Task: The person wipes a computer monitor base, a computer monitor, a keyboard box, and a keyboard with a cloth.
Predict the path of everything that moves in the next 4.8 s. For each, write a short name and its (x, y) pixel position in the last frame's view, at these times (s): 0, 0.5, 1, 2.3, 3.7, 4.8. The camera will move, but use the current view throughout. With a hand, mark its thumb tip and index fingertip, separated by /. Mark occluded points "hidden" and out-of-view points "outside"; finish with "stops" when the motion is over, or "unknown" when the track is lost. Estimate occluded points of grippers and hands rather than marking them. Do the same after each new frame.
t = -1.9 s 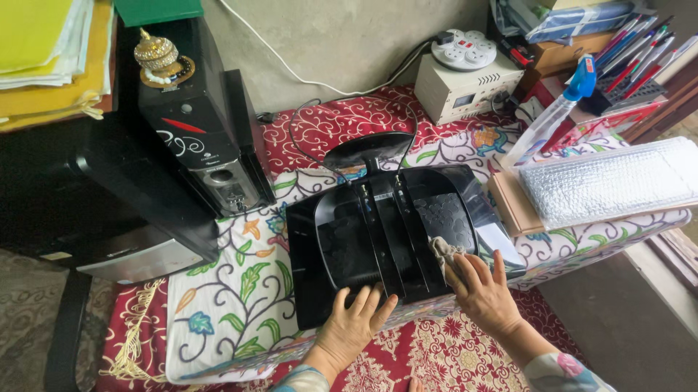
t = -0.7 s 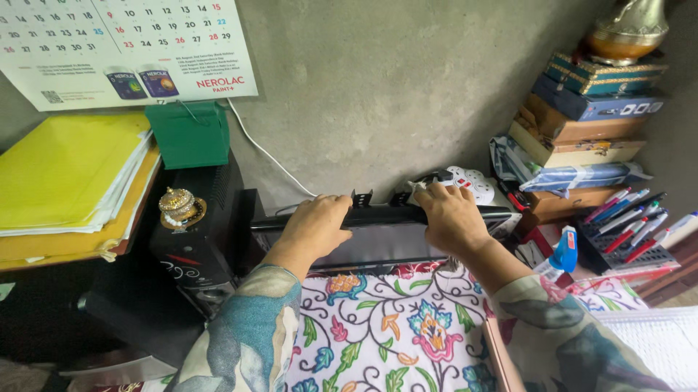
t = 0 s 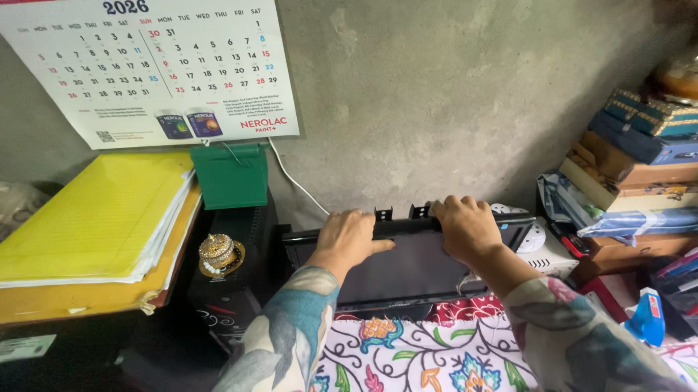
black Samsung monitor: (406, 261) (397, 241) (399, 259) (405, 255) stops
grey cleaning cloth: (469, 281) (464, 241) (461, 262) (380, 254) (415, 297) (417, 326)
left hand: (393, 248)/(367, 229) (385, 216)/(358, 201) (386, 233)/(362, 222) (355, 262)/(329, 233) (375, 305)/(354, 278) (388, 335)/(375, 307)
right hand: (445, 229)/(435, 214) (449, 193)/(431, 176) (444, 216)/(433, 206) (343, 272)/(337, 241) (369, 319)/(356, 297) (403, 351)/(392, 332)

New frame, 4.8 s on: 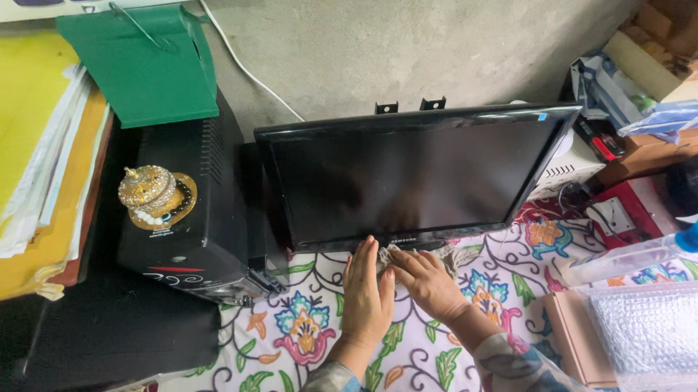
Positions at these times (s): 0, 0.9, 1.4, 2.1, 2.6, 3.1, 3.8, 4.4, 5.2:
black Samsung monitor: (409, 177) (409, 177) (409, 177) (409, 177) (409, 177) (409, 177) (388, 170) (406, 169) (390, 169)
grey cleaning cloth: (420, 256) (442, 265) (405, 260) (425, 278) (436, 257) (514, 208) (498, 174) (498, 199) (481, 260)
left hand: (389, 273)/(372, 241) (385, 294)/(374, 271) (370, 295)/(359, 270) (368, 297)/(359, 273) (371, 289)/(359, 266) (354, 243)/(327, 214) (305, 201)/(249, 196) (314, 175)/(259, 163) (407, 263)/(369, 220)
right hand: (403, 282)/(391, 264) (415, 269)/(408, 248) (371, 281)/(360, 253) (391, 278)/(390, 253) (449, 272)/(441, 249) (543, 209)/(556, 186) (506, 134)/(508, 107) (522, 158)/(532, 138) (518, 249)/(519, 235)

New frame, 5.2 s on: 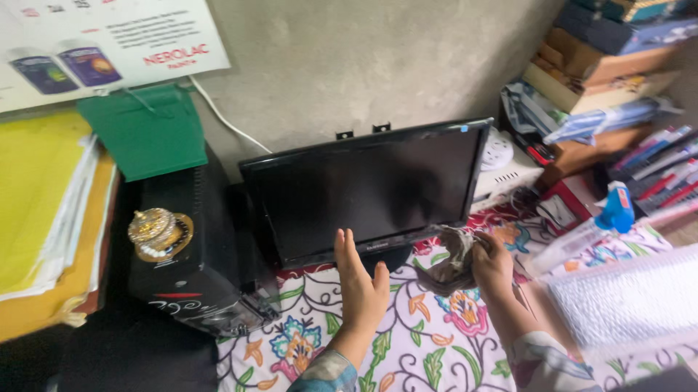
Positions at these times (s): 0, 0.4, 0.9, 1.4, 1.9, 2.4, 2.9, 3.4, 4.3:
grey cleaning cloth: (449, 261) (529, 328) (613, 366) (622, 360) (618, 363) outside (662, 377) (650, 386) outside
brown cardboard keyboard box: (548, 314) (548, 314) (623, 318) (633, 315) (633, 316) (623, 318) (590, 325) (537, 335) (495, 336)
bubble-wrapped keyboard: (627, 305) (627, 305) (627, 305) (627, 305) (627, 305) (671, 305) (663, 299) (645, 297) (635, 299)
left hand: (379, 264)/(343, 233) (484, 324)/(470, 289) (549, 336)/(528, 307) (533, 316)/(505, 294) (532, 307)/(517, 316) (533, 322)/(505, 323) (493, 324)/(476, 326) (438, 331)/(430, 330) (396, 338)/(382, 333)
right hand: (477, 247)/(477, 235) (566, 307)/(561, 300) (645, 331)/(640, 329) (637, 329)/(647, 319) (627, 328)/(635, 315) (608, 336)/(624, 314) (573, 341)/(570, 303) (563, 340)/(559, 312) (579, 364)/(592, 351)

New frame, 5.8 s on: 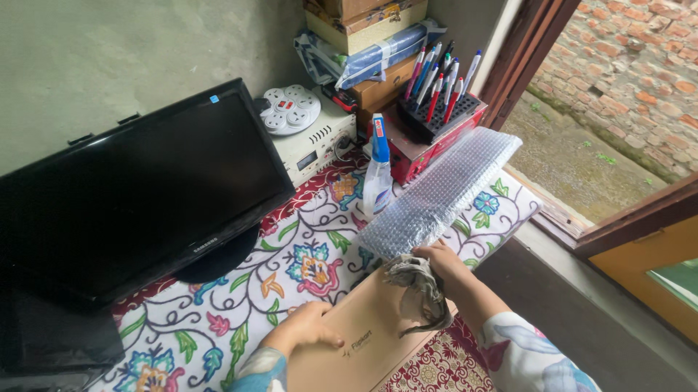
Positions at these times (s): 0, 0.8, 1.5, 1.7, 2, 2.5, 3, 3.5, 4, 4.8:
grey cleaning cloth: (419, 290) (357, 308) (266, 333) (239, 319) (204, 339) (266, 313) (371, 283) (389, 293) (549, 230) (522, 260)
brown cardboard keyboard box: (354, 343) (254, 330) (270, 324) (281, 326) (278, 330) (405, 287) (498, 308) (522, 341) (454, 309) (452, 303)
left hand: (337, 347)/(332, 323) (243, 326)/(241, 306) (172, 382)/outside (157, 382)/(159, 386) (135, 375)/(155, 361) (256, 297)/(278, 295) (348, 282)/(357, 289) (367, 301)/(375, 297) (295, 321)/(320, 313) (304, 325)/(330, 321)
right hand: (416, 248)/(407, 254) (344, 281)/(353, 267) (247, 350)/(231, 329) (252, 341)/(232, 321) (223, 379)/(200, 348) (298, 355)/(274, 324) (384, 333)/(376, 300) (391, 298)/(391, 275) (523, 253)/(543, 230) (514, 284)/(511, 269)

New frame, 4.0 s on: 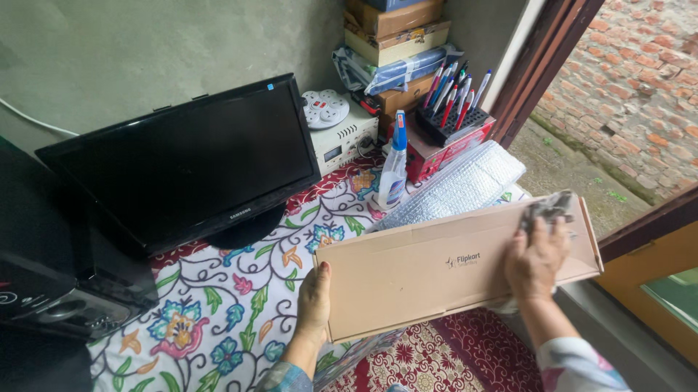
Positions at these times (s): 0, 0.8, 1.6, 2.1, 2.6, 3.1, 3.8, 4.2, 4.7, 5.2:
grey cleaning cloth: (545, 213) (520, 237) (504, 238) (611, 243) (426, 286) (503, 256) (423, 230) (448, 210) (369, 234) (374, 291)
brown cardboard keyboard box: (458, 267) (456, 268) (504, 288) (507, 295) (511, 272) (515, 275) (502, 276) (454, 270) (438, 278) (468, 260)
left hand: (323, 264)/(342, 265) (328, 274)/(348, 279) (375, 273)/(383, 287) (369, 270)/(386, 276) (378, 258)/(392, 263) (389, 259)/(399, 266) (384, 264)/(385, 272) (322, 262)/(337, 267) (308, 270)/(316, 287) (347, 267)/(359, 280)
right hand: (521, 233)/(541, 214) (511, 257)/(510, 246) (490, 271)/(491, 254) (595, 260)/(603, 247) (437, 332)/(426, 307) (494, 289)/(492, 271) (435, 256)/(426, 231) (446, 227)/(442, 203) (382, 274)/(369, 243) (382, 338)/(381, 308)

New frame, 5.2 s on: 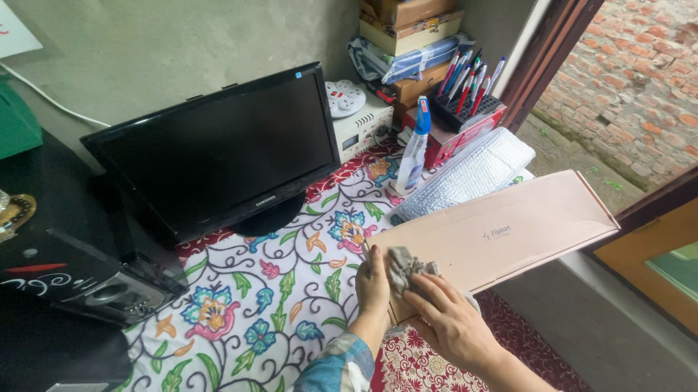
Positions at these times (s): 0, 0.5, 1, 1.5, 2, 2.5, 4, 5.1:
grey cleaning cloth: (408, 269) (516, 234) (589, 210) (436, 232) (615, 226) (440, 273) (508, 250) (516, 279)
brown cardboard keyboard box: (493, 240) (520, 244) (528, 253) (539, 272) (516, 261) (532, 247) (525, 252) (469, 235)
left hand: (375, 250)/(385, 263) (402, 244)/(412, 261) (390, 249)/(402, 265) (416, 252)/(414, 263) (383, 253)/(398, 259) (399, 251)/(414, 267) (401, 261)/(416, 268) (344, 251)/(354, 251)
right hand: (419, 313)/(416, 285) (512, 265)/(511, 247) (579, 231)/(583, 215) (451, 271)/(439, 241) (590, 239)/(609, 229) (450, 318)/(442, 290) (502, 281)/(500, 267) (529, 236)/(517, 246)

